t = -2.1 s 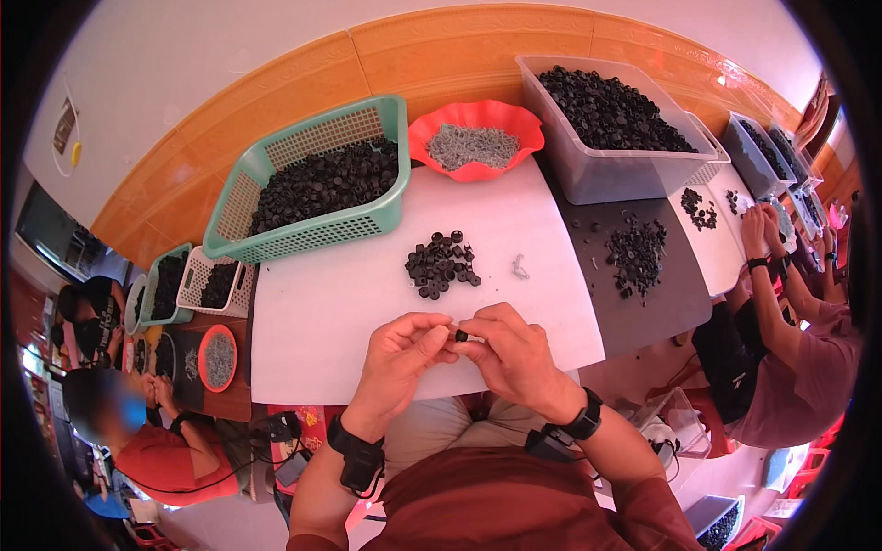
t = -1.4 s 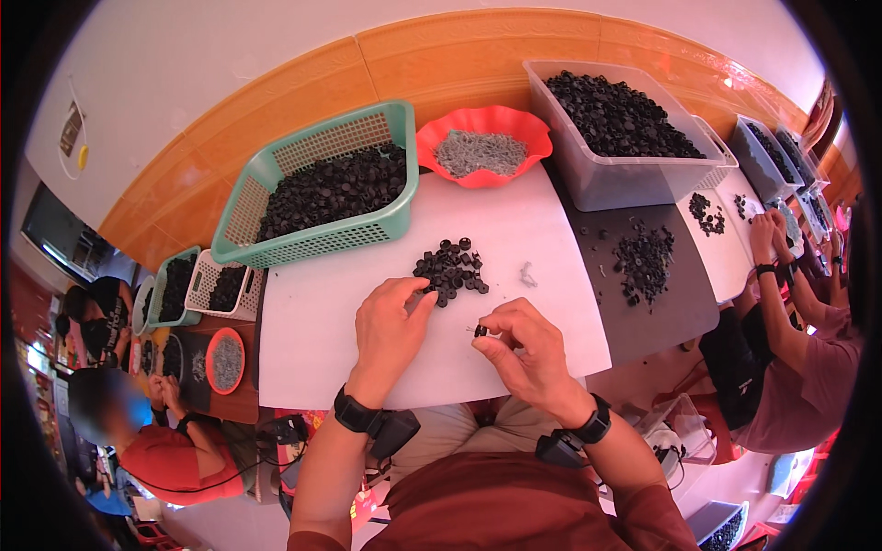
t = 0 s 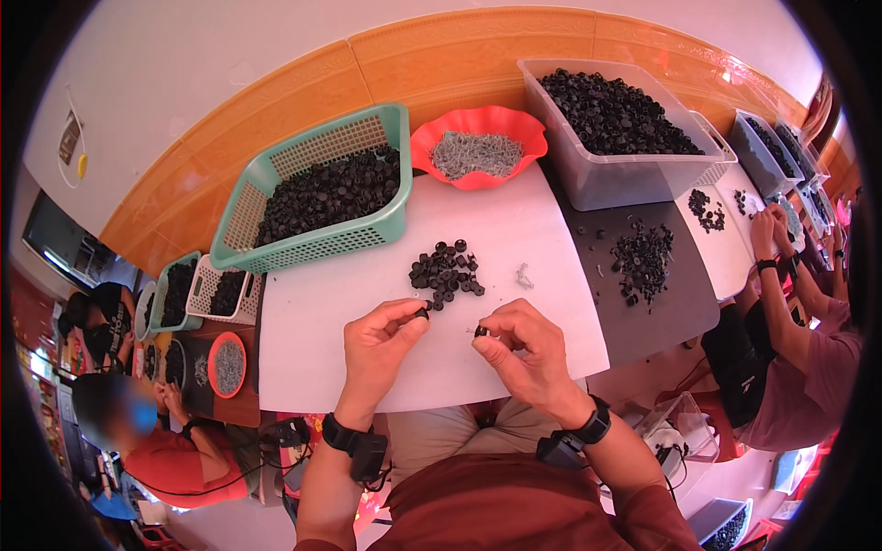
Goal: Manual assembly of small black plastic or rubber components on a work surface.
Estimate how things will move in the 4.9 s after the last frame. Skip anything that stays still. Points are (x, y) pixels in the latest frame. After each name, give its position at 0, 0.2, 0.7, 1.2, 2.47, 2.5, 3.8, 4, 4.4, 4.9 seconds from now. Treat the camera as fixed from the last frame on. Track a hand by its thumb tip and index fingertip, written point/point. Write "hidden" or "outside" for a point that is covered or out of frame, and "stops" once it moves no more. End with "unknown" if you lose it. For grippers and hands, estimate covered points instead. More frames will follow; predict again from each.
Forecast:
small black plastic insert: (481, 331) (481, 331) (478, 332) (468, 338) (453, 340) stops
round black plastic cap: (422, 314) (424, 320) (425, 325) (431, 332) (443, 339) stops
left hand: (421, 323)/(421, 305) (418, 326)/(424, 310) (413, 327)/(422, 312) (413, 331)/(428, 318) (430, 341)/(439, 326) (430, 341)/(439, 326) (436, 345)/(443, 331) stops
right hand: (478, 342)/(483, 330) (478, 341)/(483, 330) (476, 344)/(483, 331) (465, 352)/(472, 332) (454, 351)/(455, 332) stops

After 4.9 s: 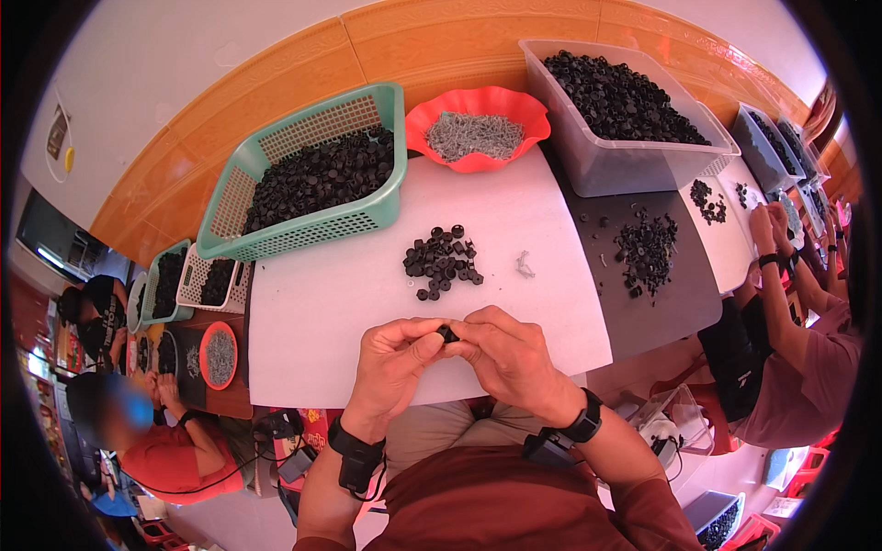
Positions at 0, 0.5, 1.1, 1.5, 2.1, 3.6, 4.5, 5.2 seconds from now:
left hand: (432, 339)/(442, 323) (435, 339)/(443, 322) (437, 344)/(445, 331) (441, 342)/(448, 334) (441, 339)/(437, 321) (354, 223)/(343, 209) (425, 299)/(422, 285) (430, 309)/(429, 301)
right hand: (454, 346)/(453, 327) (454, 344)/(454, 327) (452, 352)/(453, 332) (455, 351)/(454, 327) (452, 350)/(450, 328) (456, 331)/(451, 310) (465, 316)/(464, 301) (540, 274)/(530, 261)

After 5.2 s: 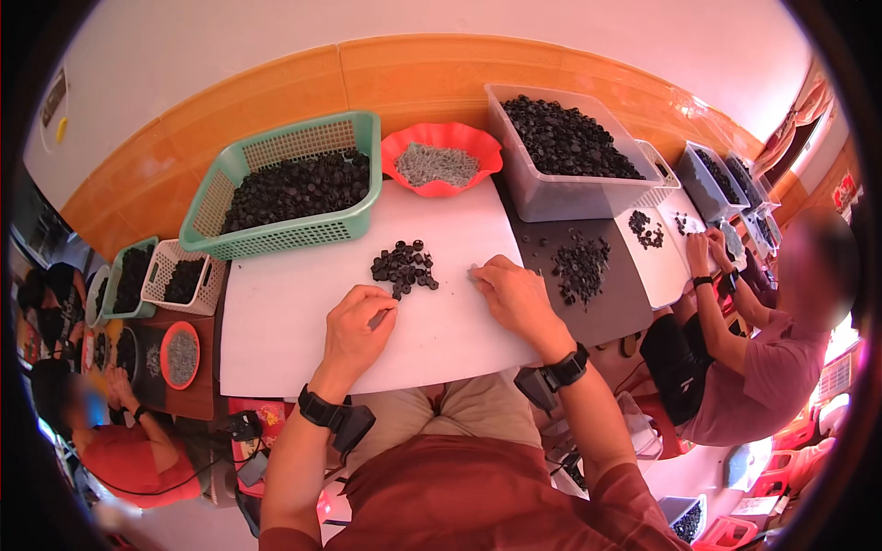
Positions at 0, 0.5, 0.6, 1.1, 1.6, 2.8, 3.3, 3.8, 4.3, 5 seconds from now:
small black plastic insert: hidden hidden hidden (404, 320) (411, 330) (417, 340) (418, 339) (414, 328) (412, 327) (421, 320)
tiny gray metal spring: hidden hidden (488, 277) (437, 324) (422, 331) (417, 334) (420, 336) (414, 326) hidden hidden
left hand: (391, 310)/(391, 302) (396, 316)/(396, 308) (396, 316)/(396, 309) (406, 329)/(403, 305) (410, 337)/(411, 310) (420, 350)/(414, 326) (417, 348)/(416, 327) (402, 330)/(412, 317) (399, 327)/(405, 317) (391, 308)/(392, 299)
right hand: (487, 284)/(478, 274) (493, 284)/(490, 272) (494, 285)/(491, 271) (442, 327)/(445, 316) (424, 334)/(432, 327) (438, 348)/(418, 331) (427, 354)/(416, 332) (417, 341)/(413, 320) (417, 340)/(413, 319) (423, 330)/(422, 312)

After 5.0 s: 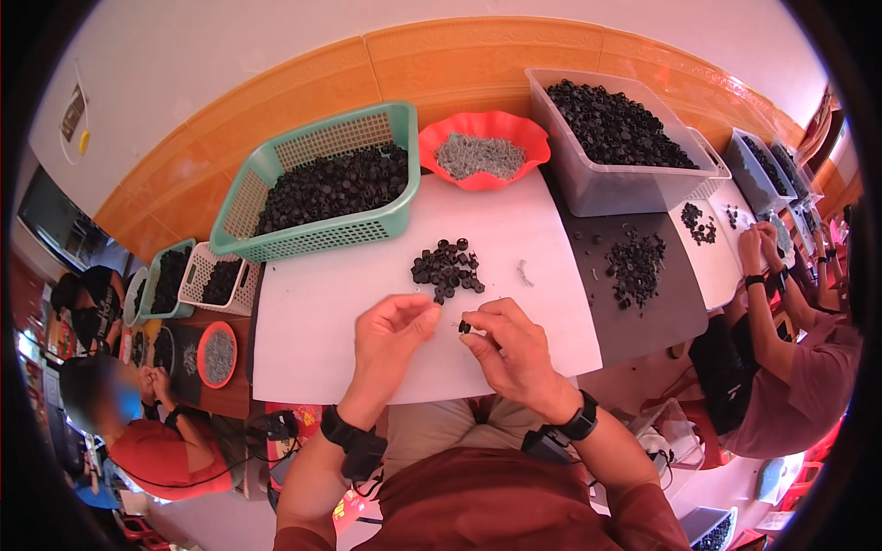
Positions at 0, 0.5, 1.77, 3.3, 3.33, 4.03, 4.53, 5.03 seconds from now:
round black plastic cap: hidden (423, 281) (442, 320) (442, 329) stops
left hand: (433, 313)/(434, 302) (423, 290)/(422, 274) (436, 327)/(441, 307) (428, 330)/(439, 314) (428, 330)/(440, 314) (434, 331)/(445, 317) stops

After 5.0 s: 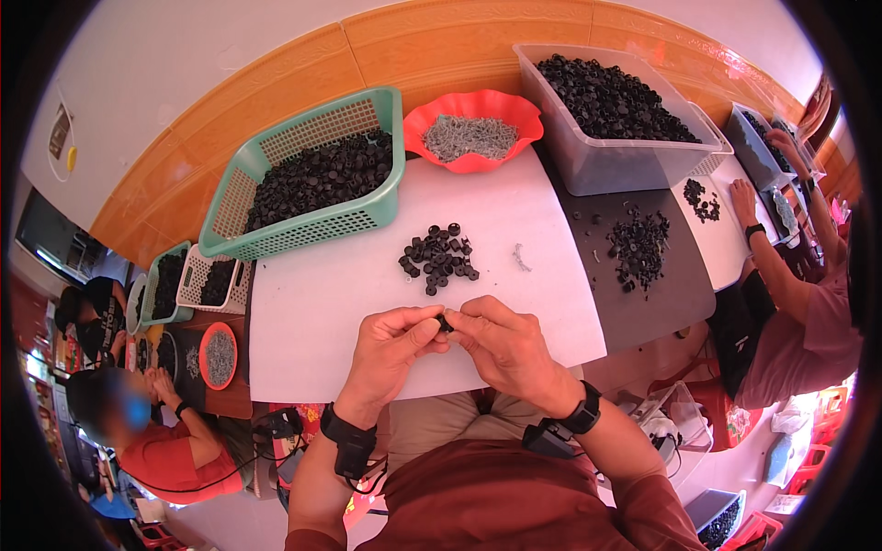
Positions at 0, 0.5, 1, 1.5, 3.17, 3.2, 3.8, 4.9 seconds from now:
left hand: (429, 323)/(441, 308) (436, 328)/(447, 312) (439, 330)/(451, 315) (442, 332)/(453, 321) (362, 250)/(349, 227) (372, 260)/(359, 236) (417, 283)/(417, 268) (421, 294)/(417, 286)
right hand: (459, 337)/(451, 314) (466, 338)/(451, 315) (462, 340)/(454, 318) (458, 342)/(453, 322) (460, 333)/(456, 316) (460, 333)/(456, 316) (463, 332)/(459, 321) (539, 273)/(539, 261)

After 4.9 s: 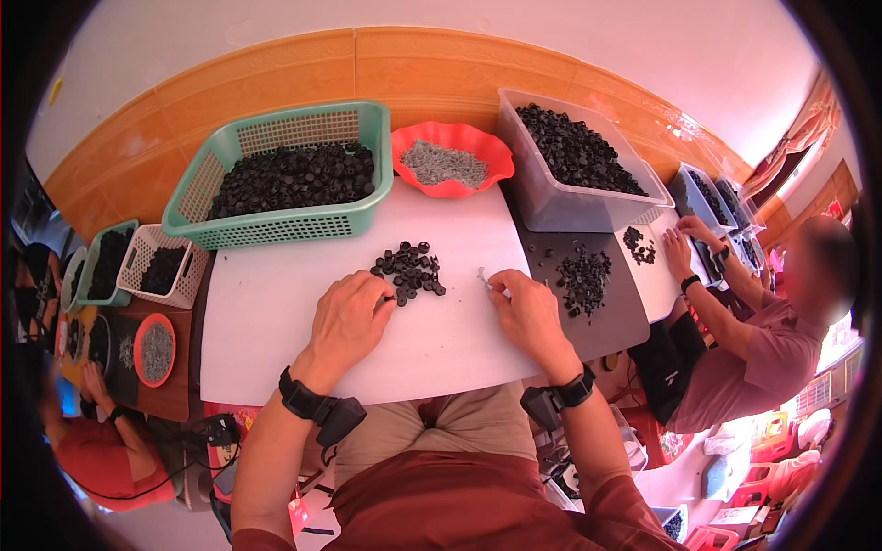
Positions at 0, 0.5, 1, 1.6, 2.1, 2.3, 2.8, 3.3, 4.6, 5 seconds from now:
tiny gray metal springs: (487, 284) (490, 290) (474, 319) (472, 312) (476, 312) (478, 312) (481, 314) (479, 317) (481, 315) (481, 309)
left hand: (386, 304)/(383, 296) (402, 313)/(399, 299) (468, 317)/(470, 308) (468, 314)/(468, 309) (470, 318)/(470, 311) (470, 318)/(470, 311) (474, 317)/(474, 314) (476, 320)/(473, 315) (474, 318)/(483, 306) (475, 322)/(478, 305)
right hand: (496, 295)/(496, 284) (501, 300)/(505, 295) (479, 326)/(488, 315) (480, 319)/(478, 312) (481, 315)/(473, 316) (481, 319)/(478, 316) (486, 321)/(484, 314) (486, 321)/(478, 320) (484, 318)/(481, 315) (489, 314)/(483, 304)

